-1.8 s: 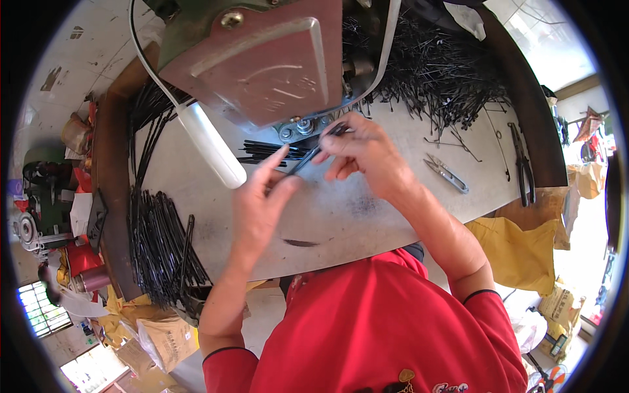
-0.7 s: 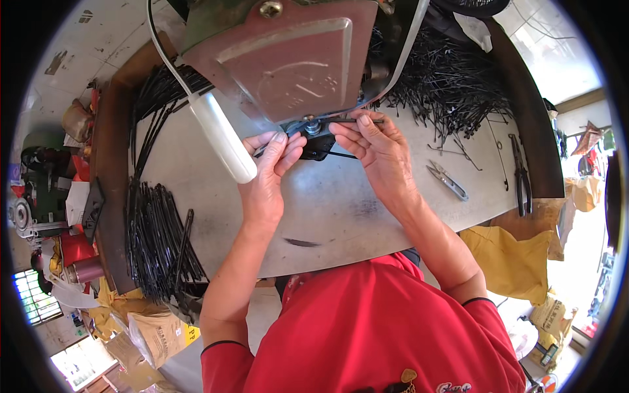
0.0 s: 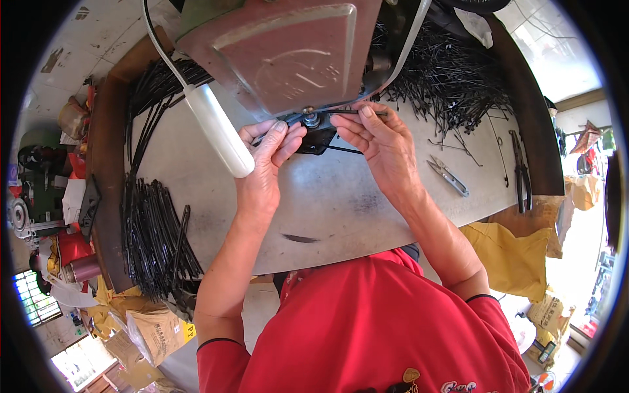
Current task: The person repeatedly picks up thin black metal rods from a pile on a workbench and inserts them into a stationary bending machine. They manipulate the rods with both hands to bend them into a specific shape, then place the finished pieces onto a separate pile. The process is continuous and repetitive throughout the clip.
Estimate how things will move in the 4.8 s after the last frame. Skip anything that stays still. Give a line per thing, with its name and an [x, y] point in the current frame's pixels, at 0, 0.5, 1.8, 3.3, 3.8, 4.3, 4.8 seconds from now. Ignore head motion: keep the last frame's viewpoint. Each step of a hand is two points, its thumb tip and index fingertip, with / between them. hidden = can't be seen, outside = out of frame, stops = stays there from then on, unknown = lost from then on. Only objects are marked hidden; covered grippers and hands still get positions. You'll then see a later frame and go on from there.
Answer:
black folding umbrella rib assembly: [307, 115] [307, 116] [309, 114] [255, 184] [287, 192] [294, 182] [295, 181]
long thin black rod: [498, 149] [498, 149] [498, 149] hidden hidden [358, 195] [353, 196]
left hand: [280, 126]/[274, 126] [276, 129]/[269, 129] [276, 126]/[275, 126] [241, 140]/[248, 133] [278, 145]/[280, 141] [302, 125]/[300, 120] [306, 124]/[303, 119]
right hand: [370, 107]/[358, 107] [364, 111]/[352, 112] [365, 108]/[352, 111] [556, 186]/[551, 184] [506, 116]/[486, 108] [328, 125]/[325, 134] [322, 122]/[320, 131]

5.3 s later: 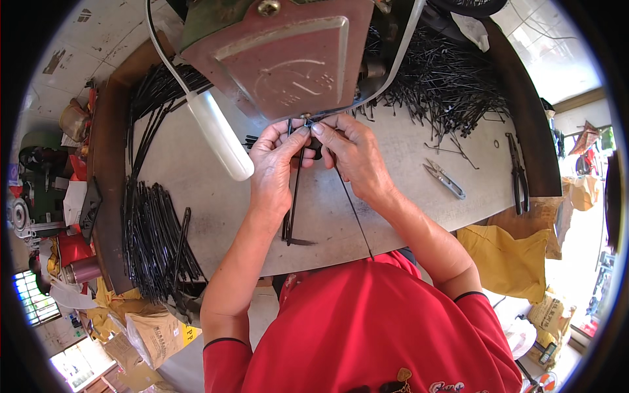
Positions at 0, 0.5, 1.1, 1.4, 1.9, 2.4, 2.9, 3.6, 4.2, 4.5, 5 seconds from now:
black folding umbrella rib assembly: [294, 185] [292, 184] [297, 184] [297, 183] [299, 187] [319, 193] [322, 191] [321, 184] [320, 186] [313, 189] [319, 187]
long thin black rod: [349, 198] [358, 191] [362, 194] [362, 192] [359, 194] [366, 194] [369, 191] [352, 194] [358, 189] stops
left hand: [305, 129]/[301, 125] [304, 129]/[300, 124] [302, 131]/[300, 125] [304, 129]/[301, 126] [304, 130]/[301, 127] [314, 151]/[303, 151] [315, 142]/[304, 142] [310, 137]/[300, 140] [313, 144]/[305, 146] stops
right hand: [320, 128]/[315, 137] [317, 126]/[315, 132] [319, 127]/[313, 133] [319, 127]/[313, 132] [319, 127]/[313, 131] [334, 147]/[326, 149] [333, 143]/[326, 148] [326, 141]/[320, 149] stops

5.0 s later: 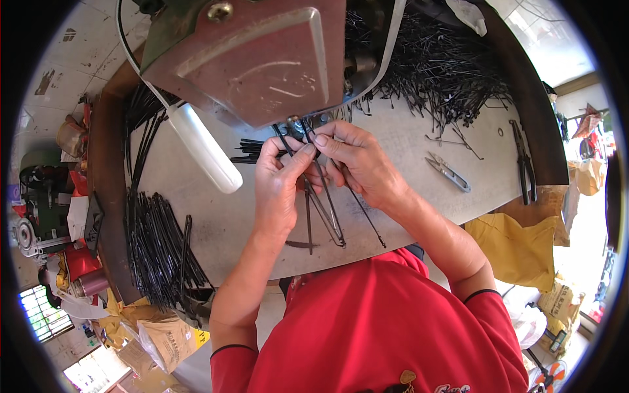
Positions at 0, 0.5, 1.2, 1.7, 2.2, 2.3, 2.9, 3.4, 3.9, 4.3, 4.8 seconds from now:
black folding umbrella rib assembly: [316, 189] [317, 215] hidden hidden hidden hidden hidden hidden hidden hidden hidden
long thin black rod: [354, 195] [358, 216] hidden hidden hidden hidden hidden hidden hidden hidden hidden
short hooked black wire: [447, 141] [447, 141] [449, 146] [367, 174] [377, 166] [367, 167] [331, 142] [315, 134] hidden hidden hidden
short black metal strut: hidden hidden hidden [272, 172] [282, 192] [283, 195] [279, 159] [287, 161] [288, 160] [306, 160] [330, 159]
left hand: [310, 146]/[301, 148] [303, 160]/[289, 162] [238, 187]/[235, 171] [268, 183]/[269, 171] [283, 192]/[284, 178] [277, 192]/[275, 177] [280, 136]/[280, 130] [291, 136]/[292, 126] [294, 134]/[294, 123] [296, 134]/[298, 128] [314, 155]/[316, 144]
right hand: [321, 137]/[314, 146] [315, 149]/[305, 156] [461, 145]/[462, 143] [379, 170]/[375, 165] [392, 173]/[390, 167] [382, 175]/[379, 168] [329, 146]/[328, 135] [327, 147]/[325, 134] [327, 147]/[323, 134] [329, 143]/[326, 135] [339, 160]/[334, 136]

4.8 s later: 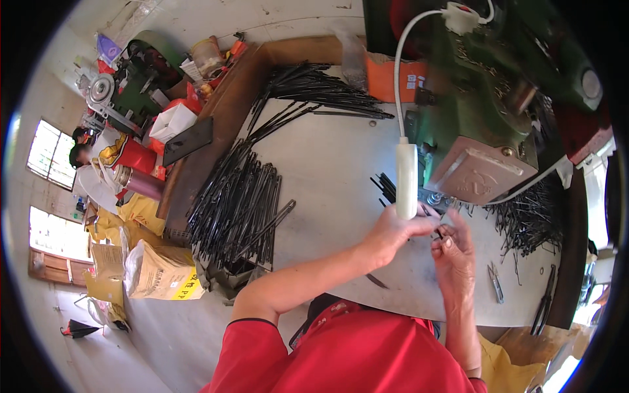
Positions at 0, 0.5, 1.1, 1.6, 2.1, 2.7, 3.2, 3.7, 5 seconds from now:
short black metal strut: [438, 232] [454, 249] [451, 248] [448, 248] [465, 258] [437, 227] [437, 230] [434, 230] [424, 222]
black umbrella rib with silver end: hidden hidden hidden hidden [319, 146] [404, 236] [404, 237] [403, 238] [408, 254]
small bunch of long black ribs: [280, 119] [288, 113] hidden hidden hidden [349, 158] stops
left hand: [433, 223]/[434, 216] [277, 120]/[277, 107] [258, 123]/[259, 112] [267, 124]/[263, 109] [336, 156]/[345, 147] [421, 201]/[421, 192] [423, 203]/[422, 190] [423, 203]/[424, 192] [418, 244]/[415, 225]
right hand: [444, 235]/[448, 218] [464, 252]/[467, 245] [470, 271]/[490, 231] [448, 263]/[452, 259] [464, 257]/[465, 252] [442, 213]/[434, 209] [441, 215]/[433, 211] [438, 215]/[432, 211] [427, 220]/[425, 209]

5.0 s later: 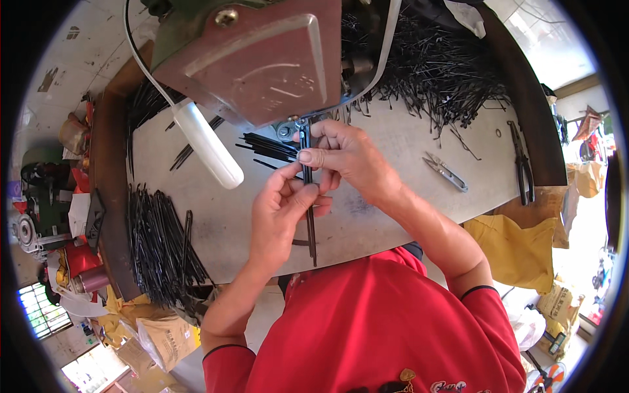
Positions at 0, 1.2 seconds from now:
short black metal strut: [308, 157] [329, 166]
right hand: [304, 155]/[302, 143] [338, 152]/[331, 143]

